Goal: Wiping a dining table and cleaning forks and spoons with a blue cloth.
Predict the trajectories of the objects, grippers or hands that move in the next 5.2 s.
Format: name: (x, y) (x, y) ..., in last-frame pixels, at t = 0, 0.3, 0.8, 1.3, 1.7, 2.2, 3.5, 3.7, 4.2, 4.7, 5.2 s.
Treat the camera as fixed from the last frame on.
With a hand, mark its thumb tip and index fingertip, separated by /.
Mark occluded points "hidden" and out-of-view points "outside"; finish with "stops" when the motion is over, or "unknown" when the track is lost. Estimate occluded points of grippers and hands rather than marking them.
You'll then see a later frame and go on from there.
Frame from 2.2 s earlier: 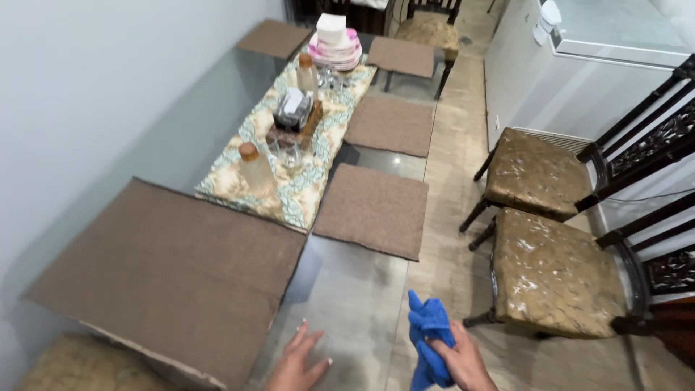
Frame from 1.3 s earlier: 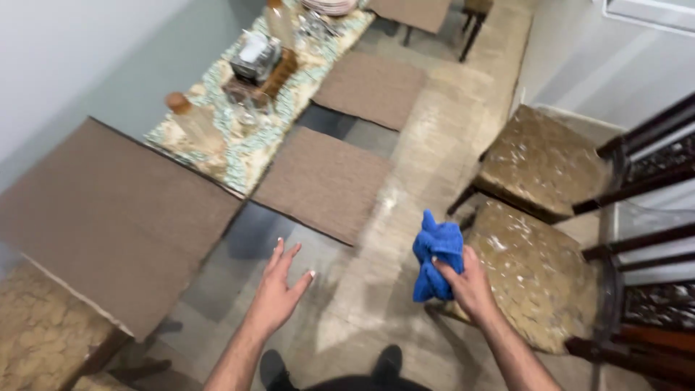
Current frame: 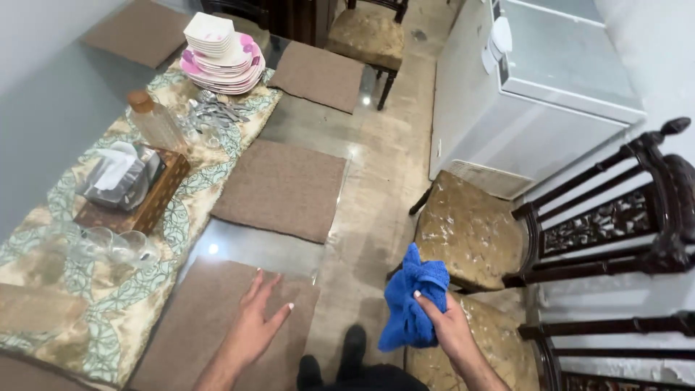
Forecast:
blue cloth: (415, 299) (415, 232) (415, 158) (403, 91) (396, 67) (385, 19) outside outside outside outside outside
left hand: (289, 307)/(279, 272) (299, 264)/(286, 236) (332, 176)/(317, 156) (339, 107)/(325, 93) (341, 81)/(328, 70) (337, 42)/(322, 33) outside outside outside outside outside
right hand: (418, 295)/(415, 288) (421, 230)/(417, 228) (416, 156)/(412, 154) (404, 90)/(403, 89) (397, 64)/(395, 69) (386, 14)/(381, 21) outside outside outside outside outside

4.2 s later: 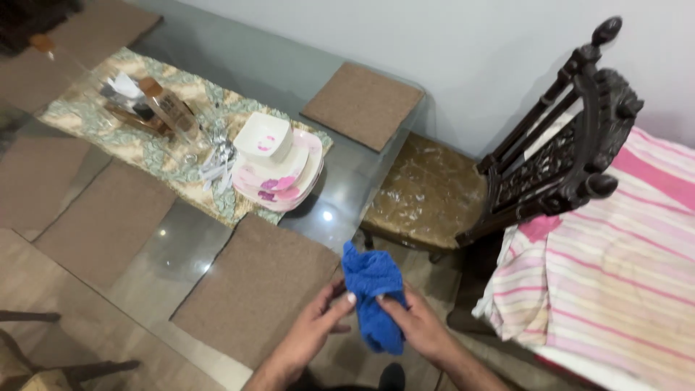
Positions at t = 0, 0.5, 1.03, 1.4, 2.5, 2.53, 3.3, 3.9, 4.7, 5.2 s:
blue cloth: (375, 295) (347, 266) (339, 184) (314, 147) (331, 114) (331, 114) (304, 144) (323, 136) (337, 154) (326, 132)
left hand: (348, 300)/(350, 281) (341, 252)/(344, 244) (325, 166)/(330, 166) (298, 133)/(299, 134) (314, 104)/(311, 108) (313, 104)/(311, 107) (288, 123)/(290, 125) (236, 190)/(238, 190) (225, 161)/(218, 161) (220, 170)/(214, 171)
right hand: (382, 299)/(372, 287) (358, 280)/(349, 245) (380, 180)/(371, 167) (376, 137)/(383, 123) (383, 149)/(373, 127) (383, 149)/(373, 127) (316, 131)/(307, 133) (322, 116)/(315, 131) (349, 138)/(340, 148) (331, 115)/(323, 126)

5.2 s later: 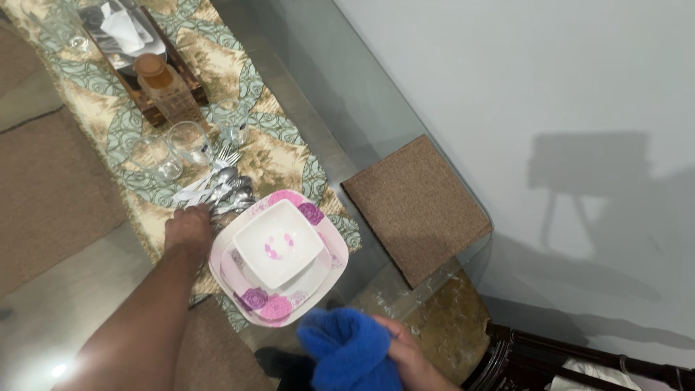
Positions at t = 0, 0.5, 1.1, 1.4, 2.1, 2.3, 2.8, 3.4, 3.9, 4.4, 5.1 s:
blue cloth: (350, 350) (374, 319) (422, 312) (422, 352) outside outside (442, 390) outside (443, 368) (444, 368) (440, 354)
silver fork: hidden (202, 216) (220, 355) (257, 385) outside outside outside outside outside outside outside
left hand: (206, 225)/(201, 218) (199, 243)/(192, 236) (218, 324)/(234, 316) (264, 381)/(274, 336) outside outside outside outside outside outside outside
right hand: (374, 335)/(354, 322) (416, 294)/(382, 288) (465, 316)/(439, 288) (461, 357)/(447, 319) outside/(513, 372) outside/(483, 386) (473, 390)/(483, 355) outside/(461, 369) (463, 356)/(453, 347) (428, 375)/(427, 350) (433, 361)/(425, 344)

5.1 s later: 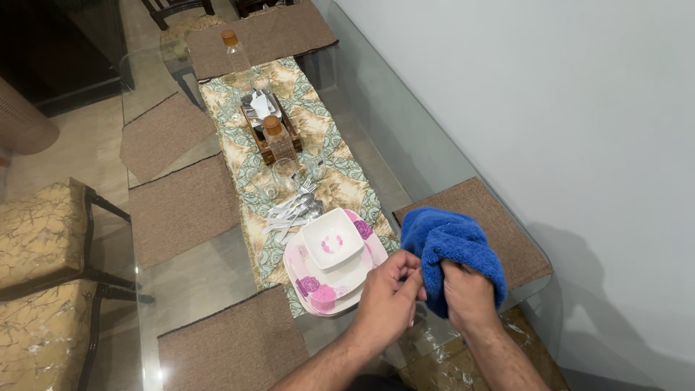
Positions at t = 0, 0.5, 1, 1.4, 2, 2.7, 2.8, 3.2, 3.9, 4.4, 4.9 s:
blue cloth: (451, 250) (460, 249) (463, 246) (472, 244) (434, 251) (430, 253) (431, 253) (486, 219) (434, 257) (469, 231) (428, 248)
silver fork: (417, 273) (421, 275) (419, 273) (416, 274) (411, 265) (411, 263) (412, 262) (404, 265) (413, 263) stops
left hand: (422, 271)/(423, 275) (423, 277)/(421, 283) (421, 276)/(421, 279) (414, 276)/(415, 278) (410, 267)/(407, 274) (410, 267)/(406, 273) (412, 267)/(408, 270) (403, 269)/(403, 274) (412, 267)/(411, 274) (407, 271)/(406, 276) (413, 272)/(412, 276)
right hand: (445, 254)/(439, 246) (454, 251)/(451, 243) (455, 248)/(457, 238) (473, 238)/(475, 236) (438, 253)/(434, 246) (430, 256)/(428, 252) (434, 254)/(432, 250) (487, 213)/(486, 207) (436, 249)/(431, 245) (477, 224)/(474, 218) (437, 252)/(433, 238)

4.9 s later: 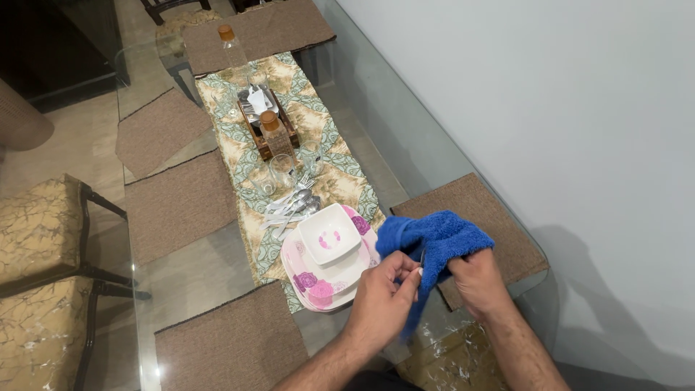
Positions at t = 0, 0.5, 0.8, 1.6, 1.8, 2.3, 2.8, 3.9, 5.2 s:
blue cloth: (433, 250) (441, 242) (436, 245) (464, 242) (416, 271) (457, 236) (413, 273) (421, 294) (412, 314)
silver fork: (419, 267) (417, 267) (418, 267) (411, 256) (410, 257) (416, 264) (399, 244) (376, 229) (382, 239)
left hand: (418, 273)/(418, 278) (415, 273)/(409, 276) (416, 275)/(412, 274) (411, 260)/(412, 265) (410, 263)/(414, 267) (417, 269)/(416, 272) (401, 245)/(396, 246) (365, 201)/(369, 206) (379, 215)/(382, 225)
right hand: (443, 253)/(439, 240) (442, 254)/(439, 248) (441, 258)/(438, 253) (458, 244)/(458, 231) (425, 261)/(421, 259) (467, 232)/(467, 226) (418, 272)/(406, 257) (425, 292)/(418, 292) (414, 297)/(403, 298)

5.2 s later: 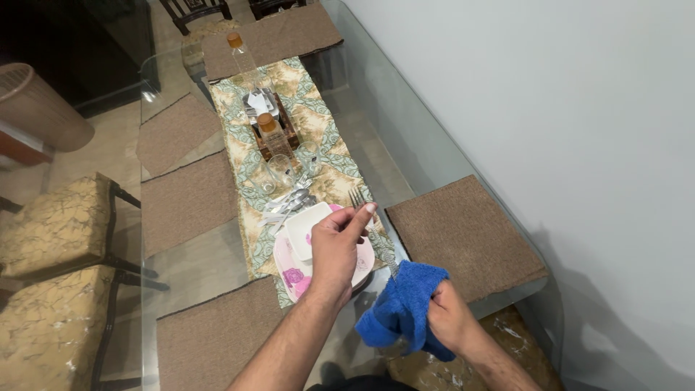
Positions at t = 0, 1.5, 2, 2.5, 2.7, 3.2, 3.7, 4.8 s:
blue cloth: (405, 308) (423, 263) (439, 251) (426, 259) (438, 244) (461, 230) (479, 234) (424, 247)
silver fork: (375, 234) (420, 240) (443, 229) (438, 230) (439, 235) (440, 244) (444, 247) (432, 219)
left hand: (372, 209)/(375, 219) (394, 231)/(387, 235) (412, 266)/(410, 276) (409, 271)/(405, 285) (410, 277)/(408, 291) (412, 279)/(407, 295) (416, 281)/(412, 297) (408, 262)/(409, 275)
right hand: (407, 292)/(397, 293) (428, 245)/(422, 243) (453, 234)/(446, 233) (440, 244)/(432, 240) (451, 230)/(443, 228) (471, 219)/(466, 217) (491, 219)/(488, 218) (434, 246)/(425, 249)

